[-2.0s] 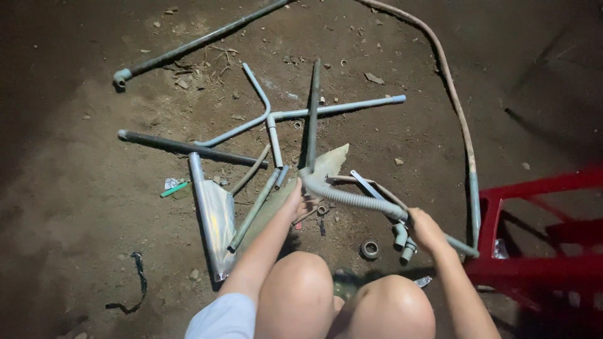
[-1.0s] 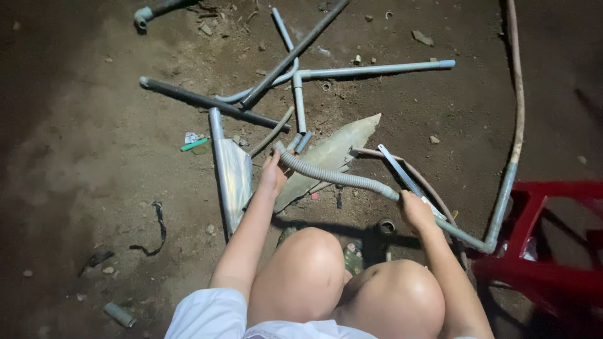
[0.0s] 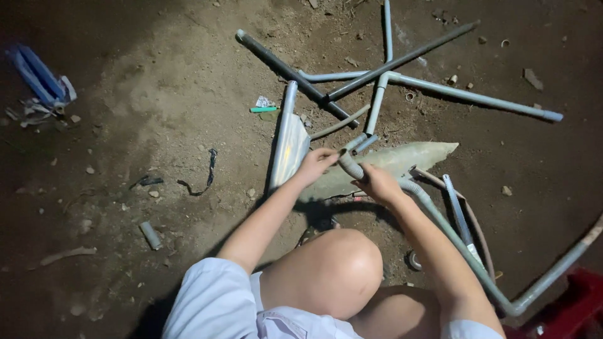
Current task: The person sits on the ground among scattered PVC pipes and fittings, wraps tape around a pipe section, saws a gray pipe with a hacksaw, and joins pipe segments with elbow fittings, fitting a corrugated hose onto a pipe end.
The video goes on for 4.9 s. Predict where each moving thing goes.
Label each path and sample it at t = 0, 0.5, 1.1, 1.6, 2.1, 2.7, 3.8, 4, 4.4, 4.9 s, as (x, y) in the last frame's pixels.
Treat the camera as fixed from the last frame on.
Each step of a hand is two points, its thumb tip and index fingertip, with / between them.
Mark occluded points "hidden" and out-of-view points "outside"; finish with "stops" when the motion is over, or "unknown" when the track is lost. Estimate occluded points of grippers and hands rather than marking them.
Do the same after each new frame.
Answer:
gray corrugated hose joined to elbowed pipe: (415, 188) (421, 200) (408, 178) (405, 172) (409, 173) (435, 178) (429, 171) (429, 168) (429, 164) (445, 174)
roll of silver foil tape: (287, 139) (287, 138) (228, 128) (219, 137) (222, 139) (223, 134) stops
short curved brown hose: (341, 124) (341, 124) (341, 124) (341, 124) (341, 124) (341, 124) (344, 127) (342, 107) (343, 122) (343, 122)
black pipe with gray tip: (297, 79) (297, 79) (297, 79) (297, 79) (297, 79) (297, 79) (297, 79) (297, 79) (287, 64) (298, 72)
left hand: (338, 156)/(334, 153) (283, 176)/(269, 173) (236, 166)/(223, 169) (240, 171)/(224, 175) (242, 160)/(237, 164) (296, 139)/(287, 133) (348, 130)/(346, 128) (347, 112)/(347, 108) (350, 100)/(357, 91) (350, 107)/(356, 101)
right hand: (357, 184)/(358, 165) (379, 152)/(386, 157) (367, 140)/(375, 143) (362, 140)/(372, 142) (367, 139)/(378, 135) (396, 115)/(403, 120) (401, 113)/(405, 121) (401, 114)/(406, 121) (401, 114)/(406, 122) (381, 160)/(379, 149)

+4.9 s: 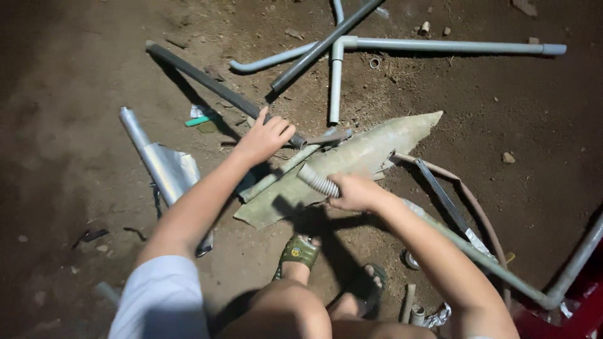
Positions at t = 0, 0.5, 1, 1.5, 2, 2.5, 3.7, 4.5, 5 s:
gray corrugated hose joined to elbowed pipe: (407, 205) (412, 212) (430, 223) (426, 224) (421, 221) (412, 212) (402, 205) (391, 200) (391, 199)
black pipe with gray tip: (224, 93) (223, 122) (184, 96) (201, 97) (243, 117) (212, 106) (211, 117) stops
left hand: (286, 137)/(291, 128) (277, 179)/(285, 175) (296, 186)/(309, 184) (301, 192)/(322, 190) (296, 176)/(312, 176) (252, 173)/(255, 171) (293, 194)/(288, 188) (326, 175)/(308, 164) (322, 175)/(314, 172)
right hand: (331, 202)/(329, 182) (337, 224)/(333, 199) (340, 228)/(341, 204) (335, 231)/(337, 211) (323, 223)/(332, 206) (323, 237)/(328, 221) (458, 240)/(469, 231) (496, 306)/(503, 312) (477, 307)/(483, 314)

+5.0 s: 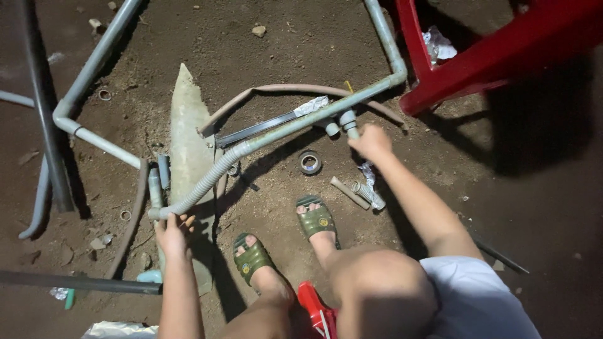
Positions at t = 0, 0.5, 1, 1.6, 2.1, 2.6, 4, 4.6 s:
gray corrugated hose joined to elbowed pipe: (240, 151) (230, 147) (217, 155) (217, 155) (221, 150) (221, 154) (222, 167) (217, 165)
gray valve with yellow handle: (350, 123) (361, 124) (242, 179) (183, 246) (121, 272) (96, 280) (78, 313) (142, 304)
left hand: (167, 213)/(167, 214) (161, 221)/(160, 225) (240, 224)/(178, 194) (187, 240)/(176, 235) (138, 259)/(109, 255) (102, 275)/(79, 265) (102, 293)/(105, 286) (136, 300)/(141, 285)
right hand: (349, 142)/(360, 138) (383, 116)/(384, 110) (266, 154)/(266, 165) (208, 227)/(205, 226) (193, 195)/(178, 184) (194, 218)/(173, 207) (198, 259)/(179, 242) (205, 274)/(189, 256)

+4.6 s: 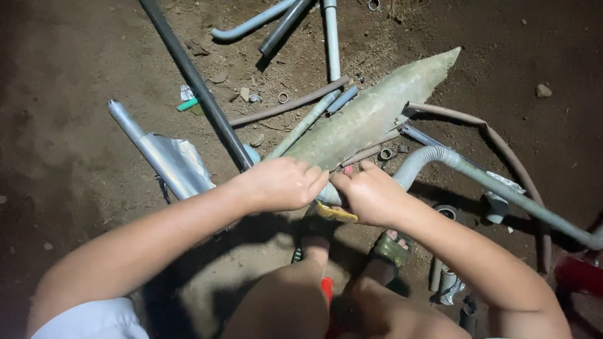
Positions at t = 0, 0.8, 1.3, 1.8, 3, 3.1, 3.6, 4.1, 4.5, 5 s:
gray corrugated hose joined to elbowed pipe: (446, 156) (440, 157) (441, 151) (444, 159) (410, 175) (409, 177) (407, 159) (401, 178) (399, 181) (409, 152)
gray valve with yellow handle: (320, 191) (334, 189) (319, 173) (328, 197) (338, 199) (339, 194) (334, 181) (342, 186) (345, 184) (384, 111)
left hand: (310, 180)/(320, 174) (327, 184)/(344, 179) (292, 170)/(286, 163) (307, 173)/(303, 177) (313, 170)/(312, 176) (315, 164)/(314, 170) (312, 154)/(309, 161) (323, 155)/(319, 161) (331, 151)/(327, 155) (343, 151)/(341, 136)
right hand: (338, 209)/(341, 185) (341, 206)/(333, 194) (339, 196)/(351, 178) (339, 216)/(354, 203) (354, 234)/(352, 221) (350, 228)/(346, 209) (338, 207)/(349, 191) (349, 222)/(350, 210) (359, 226)/(365, 224) (357, 165)/(362, 155)

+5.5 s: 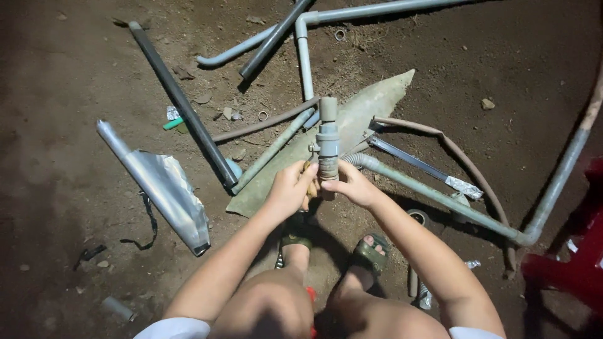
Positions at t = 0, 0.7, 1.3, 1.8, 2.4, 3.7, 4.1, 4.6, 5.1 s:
gray corrugated hose joined to elbowed pipe: (369, 163) (381, 176) (371, 175) (369, 170) (359, 159) (390, 101) (391, 75) (371, 63) (385, 64)
gray valve with yellow handle: (328, 139) (343, 131) (336, 132) (327, 131) (264, 131) (275, 23) (301, 21) (284, 14) (291, 9)
stained greenish-gray pipe: (272, 151) (272, 151) (272, 151) (272, 151) (272, 151) (272, 151) (272, 151) (296, 123) (307, 131)
left hand: (312, 167)/(314, 178) (347, 170)/(328, 172) (321, 148)/(324, 166) (313, 147)/(317, 165) (260, 144)/(267, 152) (309, 60)/(289, 55) (340, 70)/(324, 51) (292, 131)/(288, 126) (288, 136)/(280, 133)
right hand: (321, 186)/(317, 166) (368, 149)/(335, 171) (337, 163)/(321, 171) (325, 166)/(318, 166) (356, 165)/(355, 157) (428, 144)/(433, 126) (429, 122)/(436, 105) (411, 110)/(415, 93) (465, 191)/(472, 185)

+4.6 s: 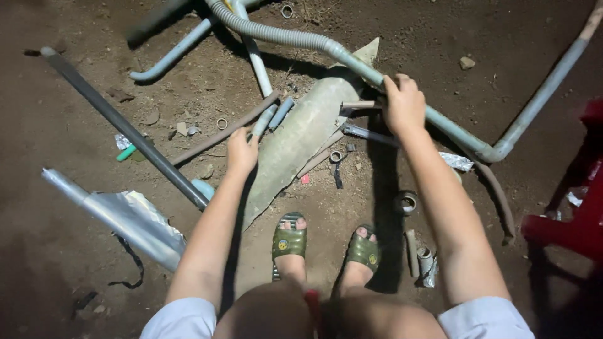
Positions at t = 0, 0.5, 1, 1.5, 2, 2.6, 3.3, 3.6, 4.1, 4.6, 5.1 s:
gray corrugated hose joined to elbowed pipe: (332, 48) (347, 46) stops
gray valve with yellow handle: (213, 3) outside outside outside hidden hidden hidden hidden hidden hidden hidden
stained greenish-gray pipe: (250, 146) (266, 153) (266, 156) (295, 161) (292, 164) (290, 158) (296, 150) (306, 160) (309, 143) (304, 142) (310, 138)
hacksaw blade with foil-wrapped handle: (391, 141) (391, 141) (391, 141) (406, 143) (394, 157) (392, 171) (379, 160) (376, 120) (362, 111) (353, 101) (317, 98)
left hand: (258, 137)/(253, 131) (255, 143)/(245, 141) (262, 151)/(246, 151) (281, 152)/(273, 142) (290, 157)/(283, 147) (293, 154)/(284, 145) (297, 149)/(286, 134) (318, 148)/(308, 124) (318, 130)/(306, 114) (311, 134)/(306, 111) (313, 134)/(310, 115)
right hand: (387, 96)/(388, 76) (454, 181)/(461, 173) (462, 173)/(468, 161) (457, 156)/(456, 155) (438, 188)/(446, 180) (419, 204)/(426, 199) (406, 206)/(401, 203) (404, 174)/(402, 171) (389, 154)/(386, 148) (383, 151)/(380, 146) (352, 136)/(352, 135)

